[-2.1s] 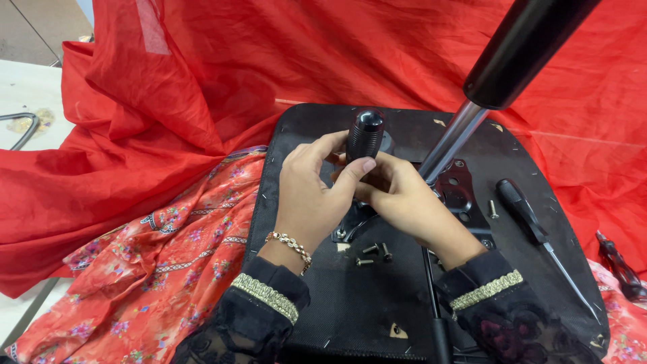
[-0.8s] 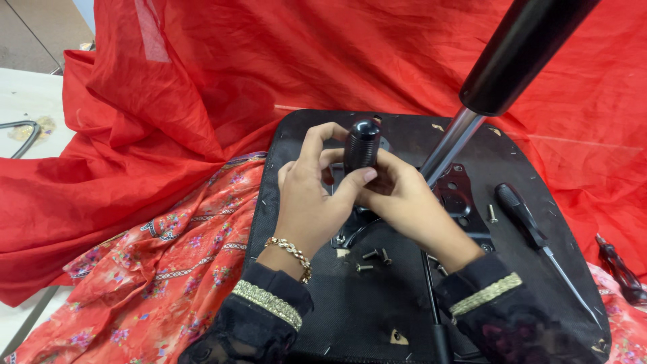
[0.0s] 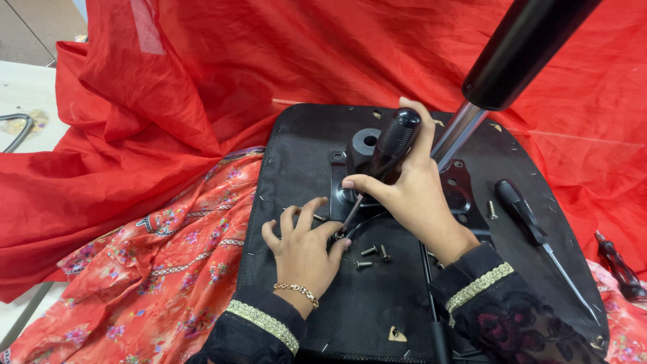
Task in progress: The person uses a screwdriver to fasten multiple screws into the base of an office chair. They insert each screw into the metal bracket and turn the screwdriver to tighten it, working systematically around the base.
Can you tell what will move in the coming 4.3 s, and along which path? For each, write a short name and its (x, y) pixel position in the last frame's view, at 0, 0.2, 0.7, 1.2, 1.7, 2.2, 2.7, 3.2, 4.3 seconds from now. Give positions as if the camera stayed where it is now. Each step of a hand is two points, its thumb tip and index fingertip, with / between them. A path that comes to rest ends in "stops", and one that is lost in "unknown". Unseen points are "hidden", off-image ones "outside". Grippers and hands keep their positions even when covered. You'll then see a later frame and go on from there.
black ribbed-handle screwdriver: (379, 170) (375, 171) (365, 165) (366, 168) (363, 169) (367, 168) (374, 176) (371, 169) (382, 174)
left hand: (347, 245)/(342, 228) (338, 238)/(339, 231) (341, 241)/(333, 236) (338, 242)/(337, 231) (339, 240)/(337, 235) (342, 238)/(335, 236) (341, 243)/(335, 236) (340, 240)/(337, 232) (333, 235)/(336, 233)
right hand: (344, 180)/(407, 98) (369, 157)/(399, 102) (350, 161)/(368, 105) (362, 154)/(379, 101) (366, 154)/(375, 97) (383, 153)/(379, 107) (361, 149)/(396, 108) (373, 141)/(384, 114) (371, 152)/(395, 119)

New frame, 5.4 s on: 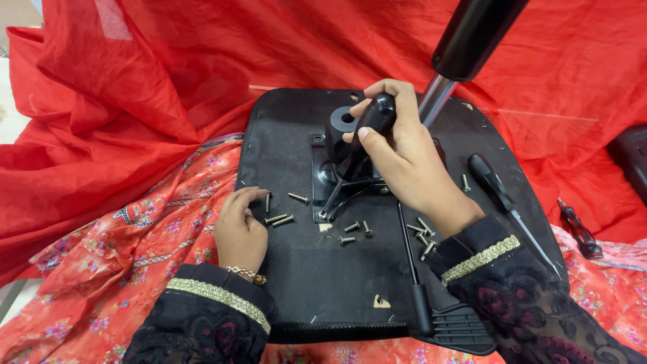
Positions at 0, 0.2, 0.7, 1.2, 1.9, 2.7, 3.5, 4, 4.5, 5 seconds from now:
black ribbed-handle screwdriver: (358, 151) (355, 149) (358, 155) (393, 157) (502, 172) (581, 178) (588, 175) (590, 176) (586, 171) (589, 169)
silver screw: (347, 241) (347, 241) (347, 241) (347, 241) (406, 216) (459, 193) (470, 213) stops
left hand: (247, 214)/(262, 194) (246, 216)/(263, 195) (263, 218)/(278, 204) (305, 235)/(300, 220) (353, 246)/(348, 243) (464, 187)/(463, 186) (476, 209)/(471, 207) (472, 208)/(466, 208) (469, 218)/(467, 208) (472, 219)/(468, 207)
right hand: (364, 130)/(368, 92) (356, 134)/(363, 90) (331, 146)/(373, 107) (401, 124)/(429, 113) (593, 136)/(580, 150) (632, 167)/outside (633, 148)/(640, 149) (641, 145)/(639, 152) (616, 143)/(631, 141) (606, 144)/(623, 137)

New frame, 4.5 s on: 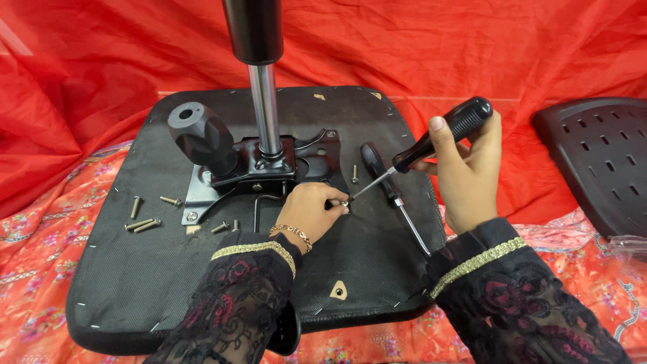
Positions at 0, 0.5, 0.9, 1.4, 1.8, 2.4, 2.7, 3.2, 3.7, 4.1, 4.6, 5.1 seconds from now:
black ribbed-handle screwdriver: (420, 152) (410, 149) (403, 150) (373, 147) (387, 139) (389, 139) (386, 137) (389, 140) (380, 138) (368, 137) stops
right hand: (436, 120)/(456, 117) (415, 122)/(438, 113) (408, 123)/(432, 109) (381, 120)/(384, 98) (398, 111)/(411, 80) (409, 107)/(425, 83) (400, 108)/(420, 81) (407, 109)/(425, 82) (387, 109)/(411, 79) (370, 115)/(386, 75) (362, 115)/(379, 79) (367, 108)/(382, 70)

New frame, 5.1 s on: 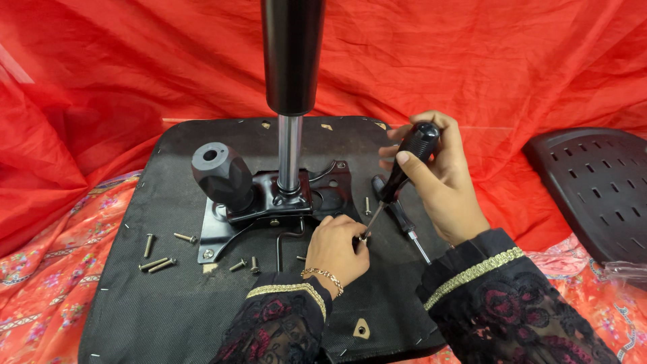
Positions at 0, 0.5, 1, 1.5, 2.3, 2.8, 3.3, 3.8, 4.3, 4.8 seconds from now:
right hand: (401, 154)/(415, 118) (403, 147)/(412, 106) (406, 146)/(418, 109) (383, 140)/(414, 116) (383, 143)/(411, 118) (390, 144)/(409, 123) (402, 154)/(411, 111) (387, 147)/(420, 122) (402, 142)/(419, 118) (404, 139)/(410, 114)

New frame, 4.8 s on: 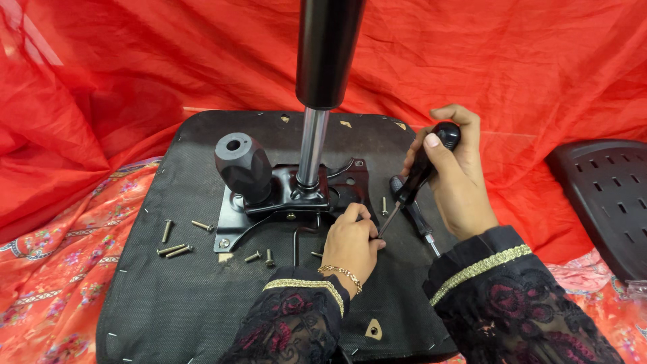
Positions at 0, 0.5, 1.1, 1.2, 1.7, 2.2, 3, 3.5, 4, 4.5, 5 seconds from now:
black ribbed-handle screwdriver: (417, 178) (417, 178) (408, 177) (408, 177) (408, 177) (406, 179) (403, 181) (412, 187) (424, 189) (422, 186) (411, 185)
left hand: (382, 243)/(374, 241) (374, 241)/(375, 233) (374, 240)/(373, 238) (375, 240)/(372, 238) (377, 241)/(373, 240) (376, 242)/(375, 238) (409, 194)/(397, 179) (417, 201)/(406, 190) (387, 247)/(380, 225) (382, 248)/(371, 241) (378, 244)/(373, 241)
right hand: (429, 140)/(437, 114) (418, 144)/(445, 125) (413, 143)/(422, 117) (408, 148)/(424, 120) (417, 139)/(420, 114) (409, 155)/(414, 122) (418, 168)/(416, 119) (398, 167)/(437, 142) (417, 167)/(446, 151) (440, 159)/(442, 132) (388, 164)/(435, 139)

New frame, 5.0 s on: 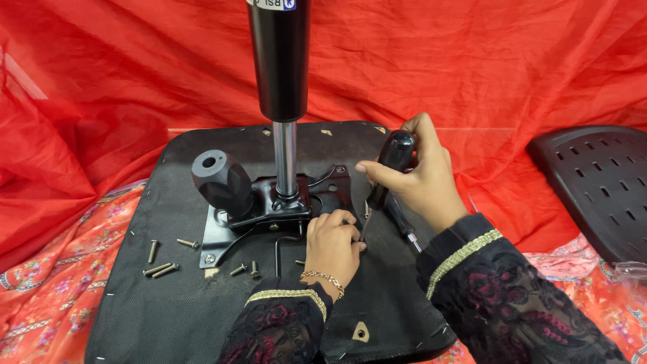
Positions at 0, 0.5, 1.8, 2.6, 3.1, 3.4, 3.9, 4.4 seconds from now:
black ribbed-handle screwdriver: (383, 184) (394, 187) (395, 208) (422, 172) (427, 147) (420, 134) (404, 127) (386, 130)
silver screw: (255, 269) (255, 269) (254, 262) (333, 202) (340, 179) (327, 179) (335, 175) (338, 176)
left hand: (363, 245)/(357, 242) (358, 248)/(359, 229) (245, 274)/(249, 254) (339, 207)/(336, 193) (345, 180)/(344, 171) (337, 178)/(334, 170) (339, 171)/(335, 167) (343, 174)/(337, 169)
right hand: (360, 166)/(401, 139) (395, 143)/(415, 132) (393, 186)/(426, 170) (441, 144)/(452, 142) (436, 135)/(458, 124) (427, 123)/(434, 118) (411, 117)/(418, 110) (389, 120)/(397, 108)

